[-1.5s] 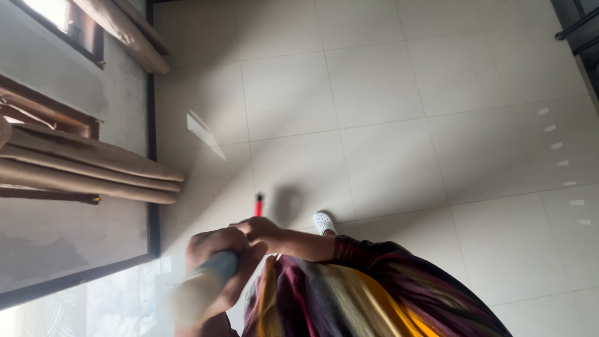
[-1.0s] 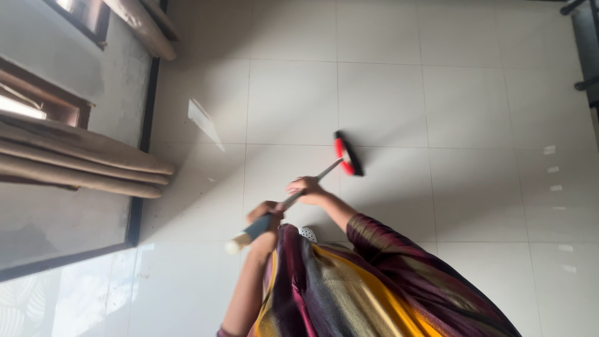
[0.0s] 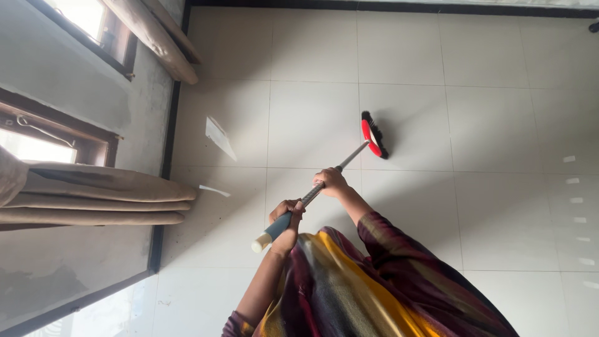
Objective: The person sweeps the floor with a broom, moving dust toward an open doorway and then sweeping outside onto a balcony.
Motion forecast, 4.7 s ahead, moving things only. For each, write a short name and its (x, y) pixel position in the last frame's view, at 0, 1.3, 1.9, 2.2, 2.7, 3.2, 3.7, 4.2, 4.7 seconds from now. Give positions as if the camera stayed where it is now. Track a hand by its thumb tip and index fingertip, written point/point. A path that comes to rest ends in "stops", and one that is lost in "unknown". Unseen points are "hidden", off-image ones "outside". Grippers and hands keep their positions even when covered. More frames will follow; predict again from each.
broom with red head and blue grip: (323, 184) (306, 97) (270, 78) (311, 65) (424, 35) (357, 25) outside outside outside
left hand: (296, 204)/(293, 213) (291, 110)/(289, 112) (305, 64)/(296, 63) (353, 37)/(342, 36) (412, 19)/(412, 17) outside outside outside outside
right hand: (311, 185)/(310, 183) (289, 121)/(282, 116) (292, 84)/(276, 83) (288, 100)/(289, 96) (403, 49)/(406, 43) (334, 55)/(330, 53) (351, 2)/(353, 5) (330, 7)/(327, 7) outside

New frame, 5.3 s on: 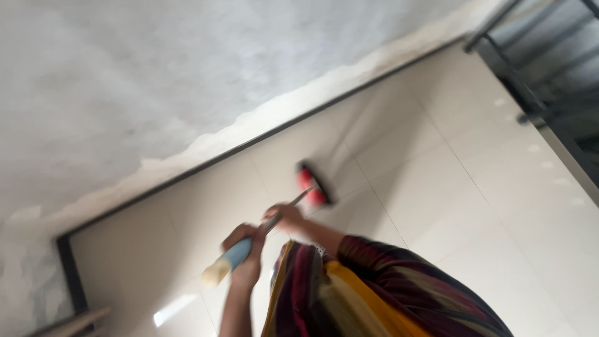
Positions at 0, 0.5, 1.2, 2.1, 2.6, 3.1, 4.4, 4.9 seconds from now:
broom with red head and blue grip: (273, 220) (189, 258) (183, 186) outside outside (33, 305) outside outside
left hand: (263, 229)/(262, 238) (209, 260)/(192, 263) (159, 191)/(159, 195) outside outside outside outside outside
right hand: (266, 222)/(265, 217) (195, 264)/(186, 255) (194, 192)/(195, 190) (132, 335)/outside outside (77, 282)/(68, 287) outside outside

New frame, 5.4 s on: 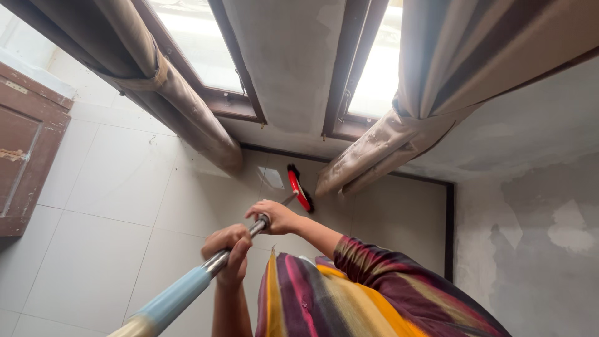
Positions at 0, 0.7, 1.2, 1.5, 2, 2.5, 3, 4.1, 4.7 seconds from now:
broom with red head and blue grip: (254, 230) (252, 216) (226, 201) (185, 232) (226, 222) (268, 204) (273, 215) (248, 221) (308, 213)
left hand: (248, 238)/(236, 253) (222, 255)/(220, 265) (193, 226)/(189, 244) (128, 288)/(124, 307) (164, 258)/(163, 266) (195, 242)/(190, 236) (198, 269)/(183, 260) (168, 263)/(155, 265) (289, 213)/(269, 213)
right hand: (261, 231)/(253, 220) (236, 214)/(255, 211) (218, 192)/(236, 192) (185, 213)/(204, 214) (232, 204)/(243, 207) (298, 174)/(304, 184) (293, 178)/(301, 190) (251, 202)/(266, 210) (313, 220)/(316, 208)

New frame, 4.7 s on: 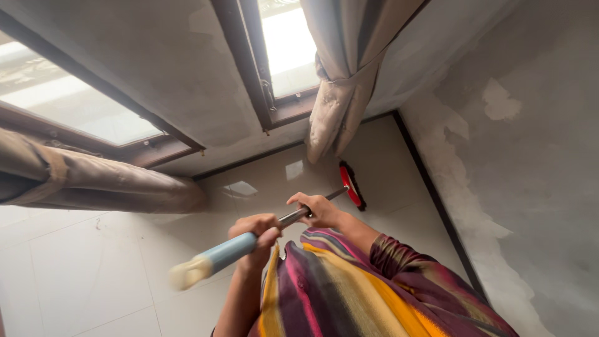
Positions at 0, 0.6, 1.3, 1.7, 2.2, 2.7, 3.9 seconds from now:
broom with red head and blue grip: (294, 216) (326, 159) (197, 236) (181, 236) (146, 256) (148, 288) outside
left hand: (277, 234)/(259, 243) (311, 164)/(311, 170) (203, 284)/(185, 293) (154, 256)/(144, 271) (98, 300)/(87, 319) (118, 335)/outside outside
right hand: (301, 216)/(298, 204) (323, 162)/(323, 155) (201, 240)/(213, 230) (189, 239)/(200, 233) (164, 255)/(177, 243) (172, 291)/(181, 275) (137, 319)/(132, 310)

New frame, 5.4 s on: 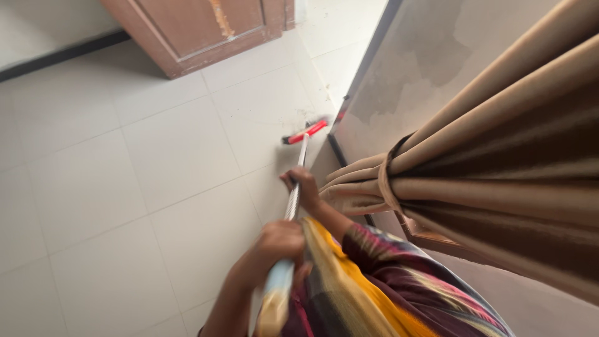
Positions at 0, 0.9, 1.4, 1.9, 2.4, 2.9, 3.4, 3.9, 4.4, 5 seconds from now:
broom with red head and blue grip: (293, 202) (245, 251) outside (229, 299) (260, 217) (284, 165) (164, 272) (153, 225) (135, 182) (157, 138)
left hand: (307, 268)/(285, 262) (229, 301)/(224, 309) outside outside (249, 259)/(242, 266) (284, 198)/(277, 199) (113, 326)/(100, 325) (114, 235)/(105, 240) (6, 220)/(32, 217) (128, 116)/(117, 116)
right hand: (278, 176)/(287, 180) (253, 236)/(248, 237) outside (246, 283)/(236, 284) (259, 214)/(254, 210) (279, 159)/(276, 155) (184, 280)/(166, 285) (183, 230)/(168, 229) (172, 191)/(160, 194) (182, 162)/(176, 160)

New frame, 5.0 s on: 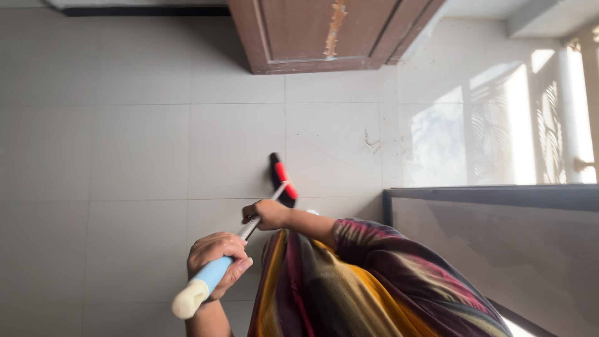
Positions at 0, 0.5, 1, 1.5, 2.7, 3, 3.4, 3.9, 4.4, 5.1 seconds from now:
broom with red head and blue grip: (251, 226) (315, 193) (342, 188) (122, 260) (123, 146) (186, 106) (301, 85) (250, 71) (42, 78) (165, 61)
left hand: (253, 257)/(242, 257) (293, 230)/(290, 226) (307, 212)/(305, 211) (69, 297)/(54, 296) (98, 140)/(82, 134) (178, 95)/(164, 92) (256, 73)/(254, 62) (199, 59)/(194, 54) (9, 67)/outside (84, 42)/(87, 45)
right hand: (254, 225)/(249, 220) (311, 183)/(317, 182) (335, 180)/(341, 179) (139, 261)/(138, 258) (140, 165)/(133, 163) (192, 123)/(196, 122) (306, 96)/(308, 95) (259, 85)/(264, 84) (59, 107)/(70, 107) (189, 83)/(188, 80)

